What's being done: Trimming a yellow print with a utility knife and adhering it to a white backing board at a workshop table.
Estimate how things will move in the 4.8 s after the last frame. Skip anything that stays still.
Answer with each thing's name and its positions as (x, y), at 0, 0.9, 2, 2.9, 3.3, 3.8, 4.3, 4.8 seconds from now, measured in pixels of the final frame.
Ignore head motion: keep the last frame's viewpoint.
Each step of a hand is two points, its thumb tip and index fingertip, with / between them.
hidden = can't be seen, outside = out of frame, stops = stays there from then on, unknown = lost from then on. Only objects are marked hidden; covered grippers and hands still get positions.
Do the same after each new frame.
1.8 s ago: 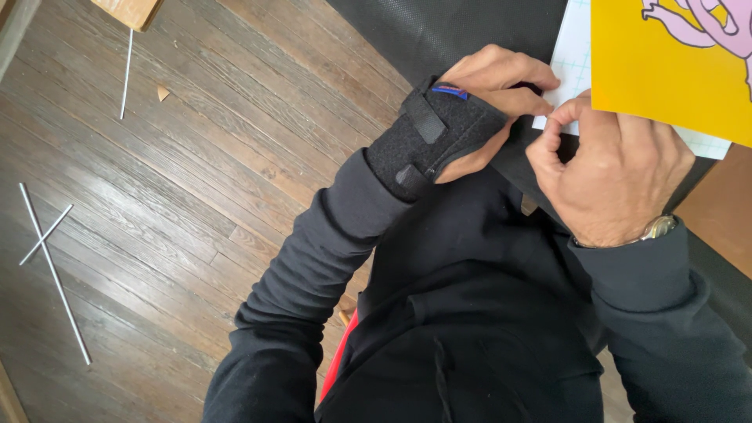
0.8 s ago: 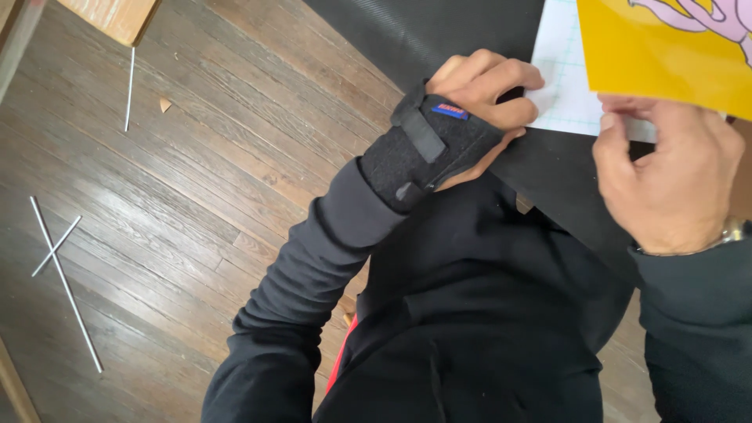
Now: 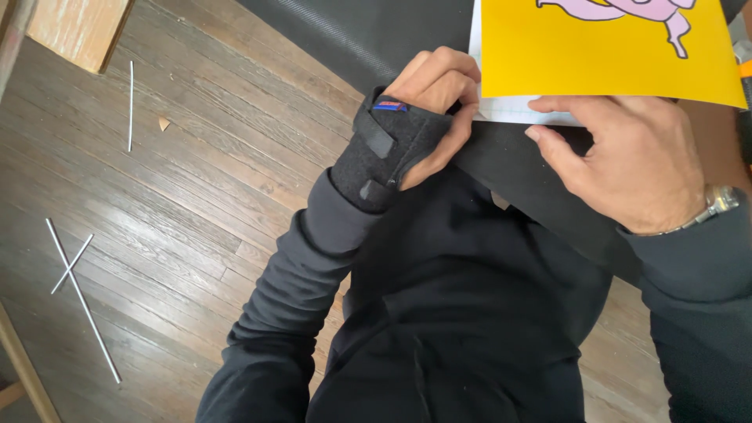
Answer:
yellow print with pink figure: (606, 42) (581, 32) (571, 29) (566, 32) (566, 32) (568, 32) (563, 35) (561, 35)
white grid-lined release paper: (519, 110) (523, 111) (511, 113) (497, 112) (516, 113) (521, 114) (520, 114) (526, 112)
left hand: (466, 109)/(469, 101) (457, 110)/(468, 92) (459, 107)/(457, 98) (461, 100)/(467, 74) (463, 102)/(467, 79) (470, 127)/(470, 107) (469, 112)/(472, 103) (477, 104)/(484, 86)
right hand: (536, 137)/(550, 106) (561, 142)/(567, 93) (542, 145)/(547, 107) (509, 132)/(522, 118) (541, 136)/(557, 123) (544, 137)/(558, 121) (541, 152)/(560, 118) (548, 151)/(564, 116)

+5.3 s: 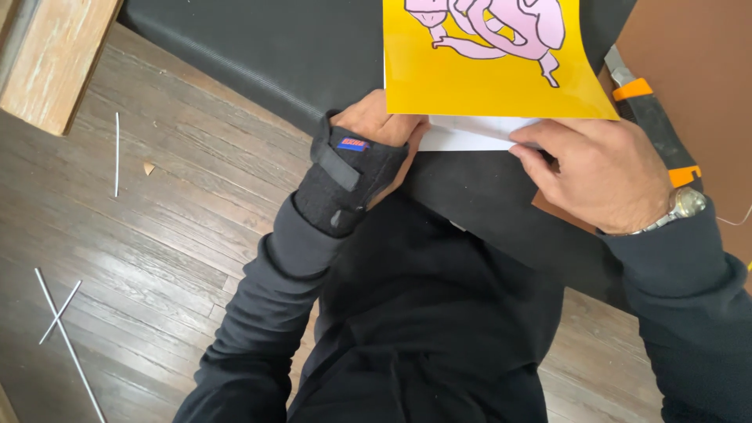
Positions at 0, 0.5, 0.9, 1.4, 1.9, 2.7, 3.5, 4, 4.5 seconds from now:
yellow print with pink figure: (489, 54) (488, 54) (495, 60) (499, 59) (503, 58) (508, 57) (509, 62) (517, 66) (501, 64)
white grid-lined release paper: (484, 126) (484, 119) (483, 128) (476, 126) (481, 122) (500, 118) (522, 118) (491, 127) (494, 119)
left hand: (423, 122)/(425, 103) (418, 119)/(422, 102) (409, 120)/(422, 98) (408, 119)/(419, 95) (421, 122)/(430, 99) (467, 119)/(474, 114) (462, 112)/(476, 94) (465, 107)/(470, 100) (455, 110)/(467, 86)
right hand: (519, 157)/(527, 139) (526, 136)/(537, 122) (514, 144)/(521, 115) (508, 134)/(516, 108) (520, 113)/(525, 84) (526, 118)/(531, 90) (493, 125)/(488, 104) (519, 126)/(519, 108) (522, 121)/(535, 101)

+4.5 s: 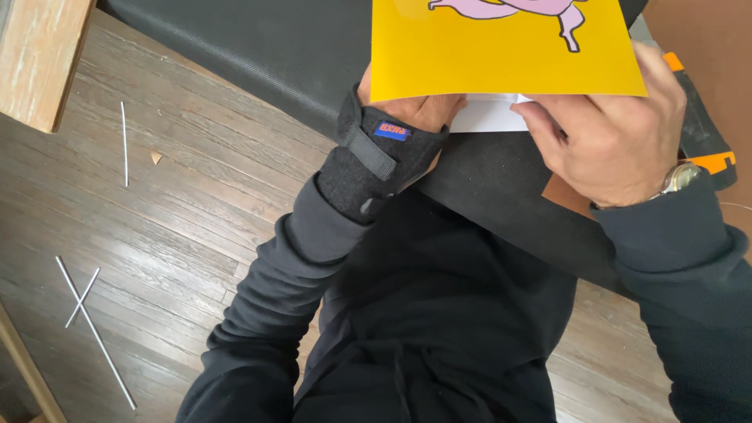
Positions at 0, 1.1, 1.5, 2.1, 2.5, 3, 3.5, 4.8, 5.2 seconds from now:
yellow print with pink figure: (503, 39) (510, 42) (516, 42) (511, 43) (512, 44) (519, 41) (503, 42) (485, 44) (488, 45)
white grid-lined release paper: (496, 99) (510, 103) (491, 101) (502, 99) (510, 99) (526, 92) (481, 100) (452, 100) (454, 104)
left hand: (454, 91)/(466, 64) (463, 78)/(473, 55) (463, 82)/(474, 52) (457, 87)/(461, 66) (460, 94)/(465, 69) (459, 93)/(472, 62) (465, 89)/(483, 62) (406, 107)/(413, 69) (385, 108)/(386, 74)
right hand: (526, 101)/(539, 78) (520, 108)/(526, 67) (538, 114)/(526, 83) (562, 105)/(564, 84) (580, 110)/(586, 88) (534, 120)/(566, 69) (494, 103)/(499, 96) (477, 105)/(482, 104) (481, 107)/(486, 107)

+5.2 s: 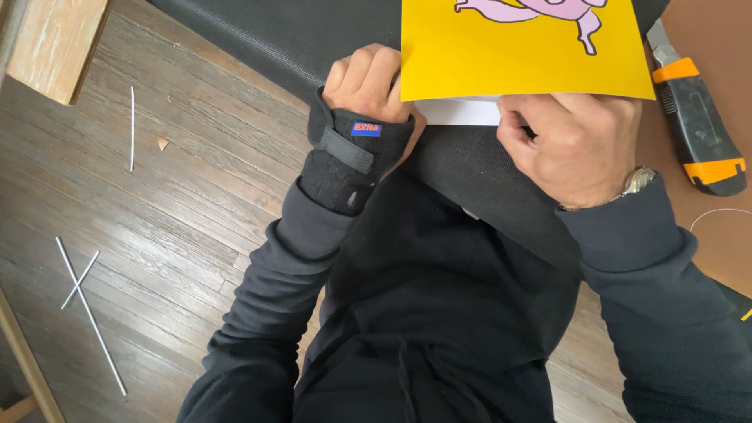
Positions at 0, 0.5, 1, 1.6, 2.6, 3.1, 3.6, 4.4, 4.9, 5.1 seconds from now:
yellow print with pink figure: (522, 40) (526, 39) (528, 39) (532, 35) (533, 40) (530, 43) (531, 43) (533, 47) (548, 35) (557, 27)
white grid-lined release paper: (479, 99) (483, 97) (487, 99) (479, 92) (515, 98) (519, 99) (520, 100) (515, 97) (498, 80) (498, 67)
left hand: (406, 100)/(411, 65) (397, 90)/(405, 77) (402, 125)/(429, 92) (444, 97)/(450, 76) (441, 98)/(446, 87) (439, 100)/(446, 88) (444, 98)/(450, 84) (444, 88)/(453, 72) (451, 81)/(451, 70) (448, 70)/(451, 62)
right hand: (508, 104)/(514, 104) (512, 102)/(520, 104) (516, 104)/(520, 103) (502, 96)/(505, 85) (585, 103)/(596, 104) (611, 105)/(618, 100) (627, 109)/(630, 105) (544, 139)/(550, 107) (535, 95)/(551, 73) (541, 75)/(559, 58)

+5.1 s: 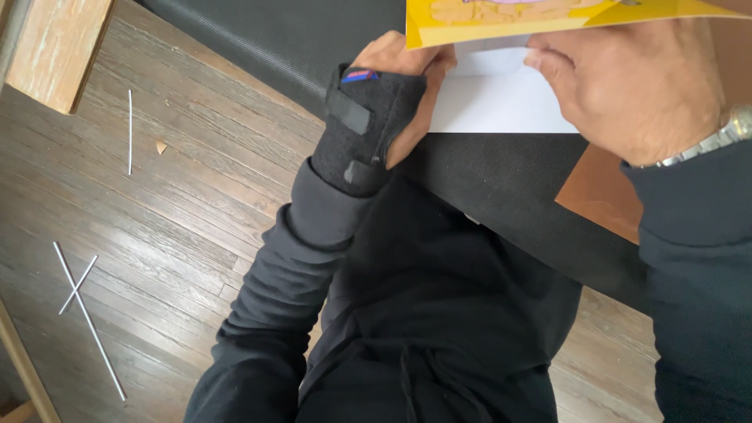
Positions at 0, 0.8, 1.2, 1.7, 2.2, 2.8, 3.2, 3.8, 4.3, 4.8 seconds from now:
yellow print with pink figure: (552, 12) (560, 13) outside outside outside outside outside outside outside outside
white grid-lined release paper: (493, 55) (509, 67) (499, 74) (506, 77) (494, 82) (464, 78) (496, 89) (511, 84) (510, 91) (520, 86)
left hand: (443, 60)/(445, 52) (460, 74)/(457, 33) (448, 77)/(463, 52) (454, 90)/(460, 67) (433, 86)/(455, 61) (424, 90)/(438, 78) (430, 85)/(428, 80) (436, 75)/(422, 82) (431, 75)/(421, 82) (430, 73)/(412, 81)
right hand: (538, 62)/(555, 43) (530, 90)/(558, 56) (543, 83)/(551, 68) (541, 92)/(553, 72) (523, 83)/(517, 78) (469, 94)/(474, 76) (535, 96)/(543, 75) (577, 93)/(593, 94) (556, 110)/(573, 92) (603, 94)/(616, 89)

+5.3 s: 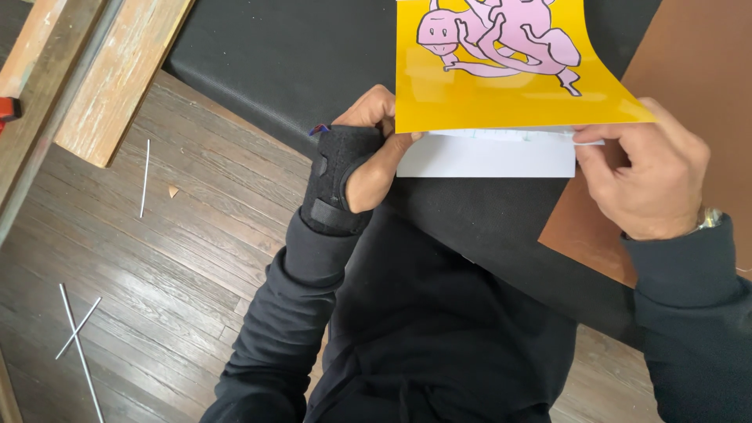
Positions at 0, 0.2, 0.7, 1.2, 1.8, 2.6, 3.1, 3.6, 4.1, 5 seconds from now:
white grid-lined release paper: (499, 134) (499, 130) (498, 136) (481, 132) (464, 136) (502, 131) (500, 134) (422, 134) (467, 141) (461, 140)
left hand: (414, 125)/(403, 134) (413, 126)/(404, 133) (415, 125)/(405, 132) (421, 129)/(412, 134) (437, 137)/(427, 138) (429, 132)/(421, 141) (418, 130)/(409, 137) (415, 128)/(419, 99) (431, 146)/(442, 122) (446, 146)/(454, 125)
right hand: (581, 135)/(589, 127) (590, 127)/(592, 127) (580, 145)/(583, 134) (512, 133)/(518, 119) (488, 141)/(487, 127) (570, 134)/(572, 122) (608, 127)/(616, 123) (490, 214)/(468, 191) (470, 141)/(476, 126) (472, 148)/(477, 148)

